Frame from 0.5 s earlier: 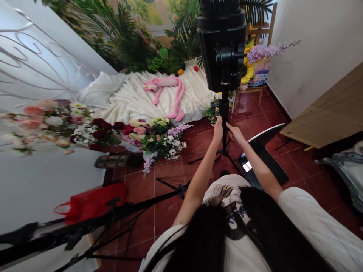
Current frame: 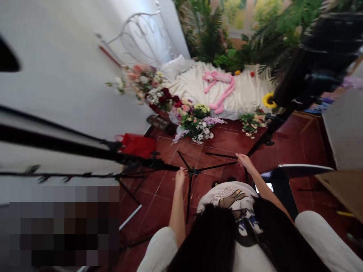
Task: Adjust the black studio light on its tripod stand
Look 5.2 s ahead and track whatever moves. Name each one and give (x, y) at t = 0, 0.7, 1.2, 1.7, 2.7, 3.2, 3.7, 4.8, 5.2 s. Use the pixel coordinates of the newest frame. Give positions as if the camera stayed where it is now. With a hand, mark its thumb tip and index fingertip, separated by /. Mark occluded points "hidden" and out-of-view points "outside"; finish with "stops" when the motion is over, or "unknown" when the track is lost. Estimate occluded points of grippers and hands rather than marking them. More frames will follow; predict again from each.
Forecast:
black softbox light on stand: (85, 150) (69, 127) (76, 121) (72, 122) (74, 122) (70, 123) (38, 114) (34, 114) (39, 114)
left hand: (184, 165)/(187, 170) (131, 165)/(147, 158) (133, 160)/(144, 159) (135, 164)/(146, 159) (134, 164)/(145, 158) (121, 174)/(137, 160) (129, 164)/(138, 156) (118, 159)/(146, 159) (120, 159)/(146, 159)
right hand: (235, 153)/(241, 159) (168, 152)/(159, 149) (160, 151)/(153, 153) (153, 152)/(149, 151) (175, 158)/(159, 152) (122, 175)/(121, 154) (93, 170)/(104, 159) (154, 157)/(147, 152) (142, 152)/(145, 148)

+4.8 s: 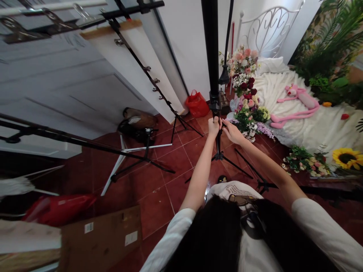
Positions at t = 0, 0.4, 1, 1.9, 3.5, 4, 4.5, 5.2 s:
black studio light on tripod stand: (341, 193) (341, 193) (341, 193) (341, 193) outside outside outside outside
black softbox light on stand: (213, 60) (213, 62) (213, 66) (214, 67) (235, 129) stops
left hand: (214, 114)/(220, 126) (215, 115)/(221, 126) (215, 114)/(221, 126) (215, 114)/(221, 125) (360, 189)/(350, 199) (359, 194)/(343, 197) unknown
right hand: (224, 128)/(221, 120) (219, 119)/(220, 117) unknown

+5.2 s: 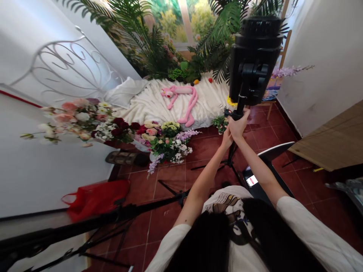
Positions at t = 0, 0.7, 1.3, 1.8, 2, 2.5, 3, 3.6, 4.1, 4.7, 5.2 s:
black studio light on tripod stand: (251, 74) (251, 41) (251, 45) (250, 47) (251, 47) (250, 48) (251, 49) (251, 50) (232, 133) stops
left hand: (237, 129)/(236, 126) (238, 120)/(239, 131) (239, 119)/(239, 131) (239, 119)/(239, 131) (239, 119)/(239, 131) (239, 119)/(239, 131) (239, 119)/(240, 131) (238, 122)/(240, 130) (212, 176)/(212, 179) (86, 234)/(102, 221) (69, 235)/(110, 210)
right hand: (230, 115)/(237, 108) (230, 102)/(239, 90) (235, 143)/(244, 146) (241, 134)/(243, 146) (240, 135)/(243, 146) (235, 139)/(243, 144) (232, 140)/(242, 143) (234, 137)/(243, 145) (216, 164)/(222, 169) (191, 190)/(198, 190) (154, 191)/(152, 189)

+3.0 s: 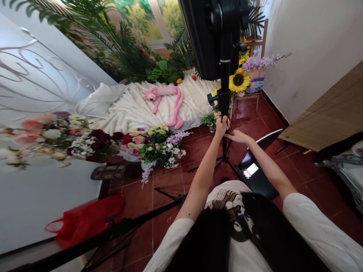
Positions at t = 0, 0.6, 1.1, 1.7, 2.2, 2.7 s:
black studio light on tripod stand: (225, 39) (225, 41) (221, 128) stops
left hand: (225, 114)/(228, 126) (225, 117)/(229, 125) (207, 175)/(208, 178) (76, 260)/(93, 242) (54, 265)/(100, 229) (58, 260)/(101, 228)
right hand: (222, 136)/(232, 138) (223, 133)/(233, 139) (209, 162)/(216, 166) (187, 192)/(195, 190) (147, 200)/(146, 199) (129, 204)/(118, 209)

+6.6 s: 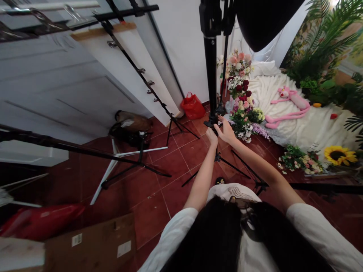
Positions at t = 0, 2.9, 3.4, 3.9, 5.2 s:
black studio light on tripod stand: (340, 189) (340, 189) (340, 189) (340, 189) outside
black softbox light on stand: (212, 77) (210, 75) (211, 76) (229, 126) (229, 126)
right hand: (213, 125)/(215, 118) (221, 121)/(221, 129) (219, 124)/(223, 130) (268, 161)/(266, 161) (331, 195)/(326, 204)

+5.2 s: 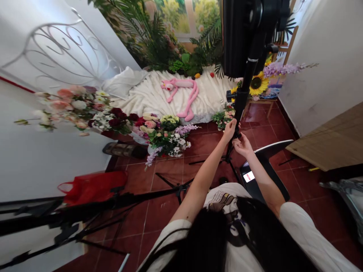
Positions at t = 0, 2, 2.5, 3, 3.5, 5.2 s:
black studio light on tripod stand: (254, 39) (240, 83) (240, 73) (239, 77) stops
left hand: (235, 118)/(239, 125) (225, 115)/(233, 114) (230, 116)/(238, 120) (230, 117)/(236, 123) stops
right hand: (238, 132)/(242, 139) (226, 114)/(232, 104) (227, 116)/(231, 107) (237, 134)/(239, 130) (237, 147)/(234, 141) (236, 143)/(234, 137)

